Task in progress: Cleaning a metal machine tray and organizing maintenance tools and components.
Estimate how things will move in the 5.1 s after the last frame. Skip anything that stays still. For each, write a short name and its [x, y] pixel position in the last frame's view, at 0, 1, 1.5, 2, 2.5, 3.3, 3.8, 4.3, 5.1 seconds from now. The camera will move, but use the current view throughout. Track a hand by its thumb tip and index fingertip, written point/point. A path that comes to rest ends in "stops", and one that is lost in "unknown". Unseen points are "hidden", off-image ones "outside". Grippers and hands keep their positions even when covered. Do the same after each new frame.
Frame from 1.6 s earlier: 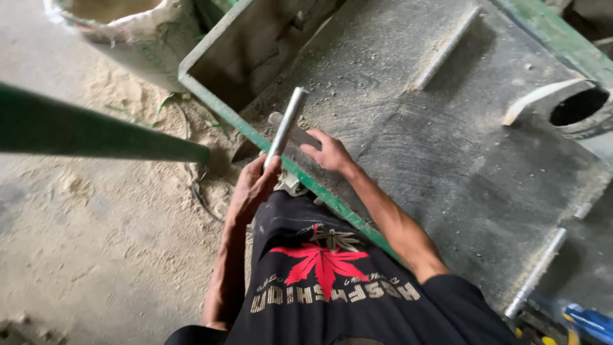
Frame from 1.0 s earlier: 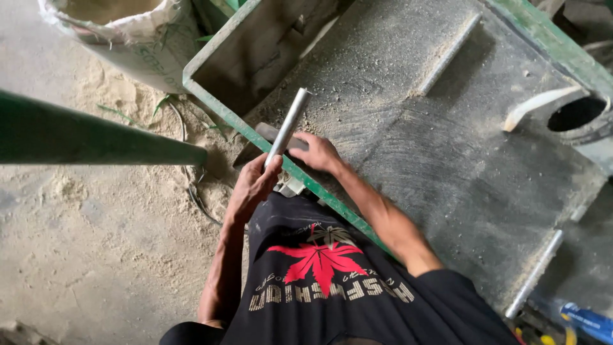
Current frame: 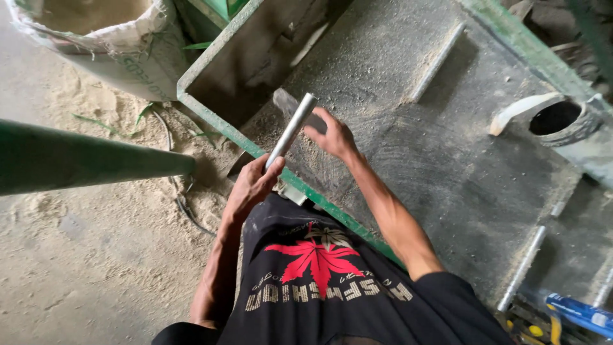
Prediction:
silver metal bar: [286, 141] [299, 140] [323, 143] [326, 140] [344, 134] [339, 127] [349, 130] [357, 129] [374, 146]
dark hand brush: [308, 116] [339, 110] [361, 181] [363, 143] [376, 161] [386, 185] [410, 83] [396, 204] [447, 205]
left hand: [282, 159]/[280, 173] [288, 160]/[285, 174] [314, 159]/[306, 175] [316, 158]/[308, 175] [333, 151]/[329, 163] [330, 144]/[320, 160] [340, 146]/[327, 161] [343, 146]/[329, 160] [365, 156]/[353, 166]
right hand: [308, 131]/[312, 114] [328, 114]/[336, 96] [347, 186]/[352, 168] [346, 142]/[352, 127] [358, 165]/[363, 151] [374, 192]/[383, 177] [397, 90]/[410, 79] [386, 213]/[387, 197] [434, 205]/[434, 209]

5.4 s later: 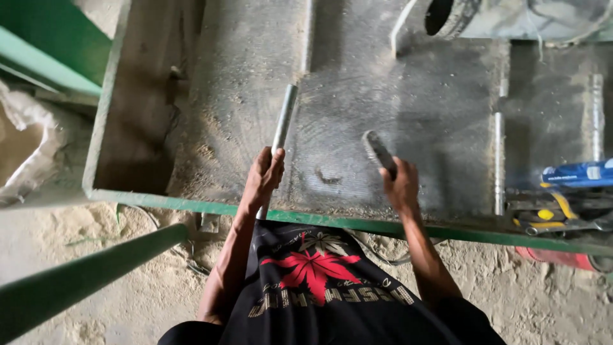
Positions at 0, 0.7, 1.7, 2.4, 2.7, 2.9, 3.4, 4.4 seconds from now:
silver metal bar: [278, 149] [284, 142] [294, 145] [295, 145] [294, 149] [292, 142] stops
dark hand brush: [387, 163] [372, 166] [369, 169] [369, 169] [369, 169] [356, 164] [352, 159] [390, 267]
left hand: [281, 152]/[282, 160] [289, 141]/[291, 147] [298, 139]/[299, 149] [298, 155]/[293, 159] [293, 154]/[288, 159] [280, 111]/[276, 122] [304, 174]/[305, 168] [326, 217]/[330, 210]
right hand: [384, 168]/[395, 158] [347, 158]/[362, 138] [295, 173]/[287, 179] [284, 169]/[289, 189] [294, 173]/[298, 183] [312, 159]/[315, 172] [344, 165]/[358, 149] [367, 265]/[381, 260]

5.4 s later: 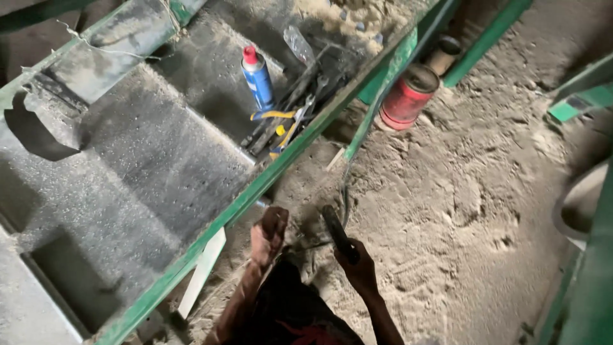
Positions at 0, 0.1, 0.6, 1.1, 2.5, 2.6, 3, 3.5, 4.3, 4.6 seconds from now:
dark hand brush: [341, 240] [343, 234] [350, 148] [325, 95] [283, 16] stops
blue spray can with red cap: [258, 82] [258, 82] [258, 87] [255, 84] [161, 130] [162, 128] [179, 86] [200, 16] [254, 61] [254, 77]
clear plastic bottle: [299, 45] [299, 45] [299, 45] [299, 45] [299, 45] [299, 45] [302, 21] [375, 24] [511, 49] [511, 49]
left hand: [285, 216]/[284, 215] [280, 193]/[277, 196] [275, 102]/[242, 83] [271, 84]/[246, 76] [176, 122]/[142, 131] [176, 120]/[140, 127] [195, 78]/[164, 77] [219, 11]/[197, 9] [272, 63]/[242, 52] [274, 79]/[249, 70]
right hand: [336, 255]/[346, 241] [340, 246]/[349, 233] [348, 163]/[352, 154] [327, 107]/[336, 98] [278, 39]/[283, 14] [280, 53]/[281, 20] [295, 33]/outside [383, 15]/[368, 13] [394, 77]/[384, 82] [289, 75]/[285, 60]

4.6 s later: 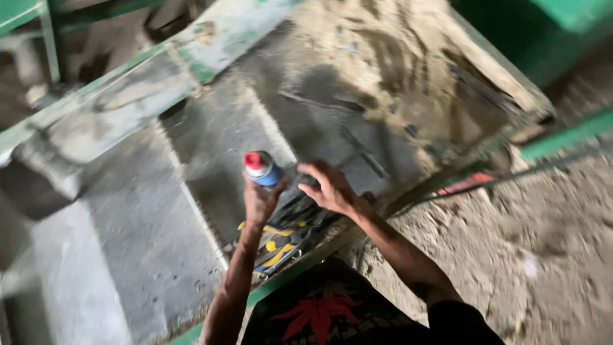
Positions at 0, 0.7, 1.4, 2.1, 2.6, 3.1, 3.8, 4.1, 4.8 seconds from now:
blue spray can with red cap: [263, 171] [311, 141] [391, 153] [387, 163] [374, 174] [328, 168] [297, 181] [279, 183] [256, 191]
T-handle wrench and metal pipe: [292, 206] [303, 201] [304, 199] [295, 194] [263, 176] [119, 241] outside outside [151, 288]
left hand: [285, 179]/[261, 161] [312, 216]/[297, 192] [308, 220]/[294, 202] [298, 203]/[292, 197] [270, 191]/[267, 192] [166, 226]/[171, 240] outside outside [133, 278]/[165, 265]
right hand: [300, 186]/[300, 167] [301, 152]/[309, 121] [386, 150]/[398, 125] [385, 164]/[386, 135] [370, 198]/[364, 141] [326, 176]/[320, 145] [288, 197]/[275, 170] [280, 206]/[257, 180] [241, 201]/[241, 161]

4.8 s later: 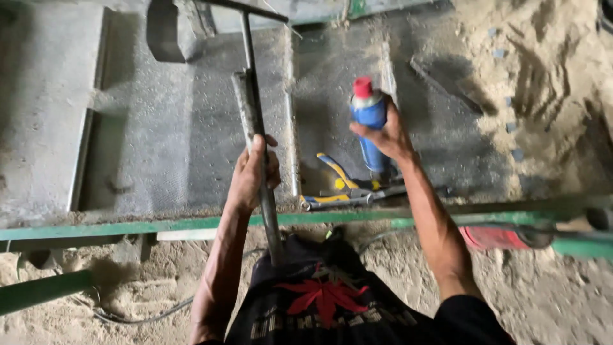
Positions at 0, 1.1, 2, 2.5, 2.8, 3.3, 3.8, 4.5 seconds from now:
blue spray can with red cap: [371, 125] [355, 127] stops
T-handle wrench and metal pipe: [257, 153] [253, 157] [247, 154] [253, 160] [246, 165] [244, 161] [256, 168] [276, 178]
blue and yellow pliers: [342, 189] [341, 188] [370, 171] [292, 144] [246, 162] [250, 178] [264, 185] [284, 195]
yellow-capped screwdriver and wrenches: [378, 192] [378, 192] [378, 192] [378, 192] [378, 192] [378, 189] [371, 189] [364, 192]
left hand: [255, 136]/[274, 142] [252, 150]/[269, 167] [242, 149]/[259, 164] [229, 165]/[262, 173] [241, 165]/[259, 160] [255, 172]/[263, 161] [267, 180]/[272, 157] [289, 188]/[286, 165]
right hand: [352, 127]/[367, 93] [335, 187]/[352, 181] [380, 173]/[386, 162] [303, 139]/[298, 136] [266, 174]/[268, 145] [366, 200]/[364, 178] [357, 198]/[358, 178] [354, 204]/[354, 183]

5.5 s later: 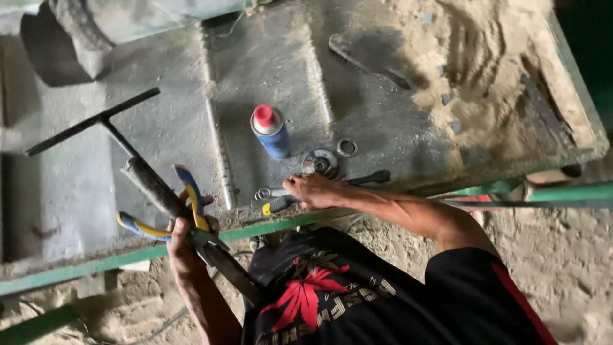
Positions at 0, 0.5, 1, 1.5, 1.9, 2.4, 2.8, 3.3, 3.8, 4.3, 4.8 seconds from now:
T-handle wrench and metal pipe: [177, 209] [175, 199] [162, 204] [167, 206] [161, 204] [164, 209] [187, 215] [220, 215] [207, 240] [219, 249] [193, 267]
blue and yellow pliers: [184, 223] [184, 213] [173, 220] [177, 221] [171, 221] [176, 226] [198, 229] [212, 219] [193, 247] [206, 249] [181, 272]
yellow-capped screwdriver and wrenches: [308, 194] [304, 190] [339, 174] [343, 177] [344, 177] [347, 178] [335, 186] [261, 246] [194, 311] [210, 292] [292, 224]
round metal disc: [321, 164] [321, 164] [318, 164] [320, 164] [325, 162] [327, 161] [313, 173] [229, 231] [163, 298] [200, 268] [184, 277]
left hand: [180, 222]/[188, 188] [181, 211]/[193, 180] [172, 220]/[183, 188] [175, 219]/[186, 190] [173, 221]/[184, 191] [173, 225]/[184, 193] [196, 226]/[202, 206] [206, 218]/[237, 210] [195, 254]/[222, 247] [217, 259]/[228, 248] [192, 271]/[209, 253]
right hand: [303, 196]/[292, 188] [298, 195]/[291, 189] [340, 178]/[334, 172] [337, 182]/[332, 171] [336, 186]/[336, 166] [339, 181]/[338, 165] [331, 196]/[322, 169] [266, 239]/[249, 213] [202, 297]/[197, 276] [223, 287]/[214, 266] [289, 227]/[284, 213]

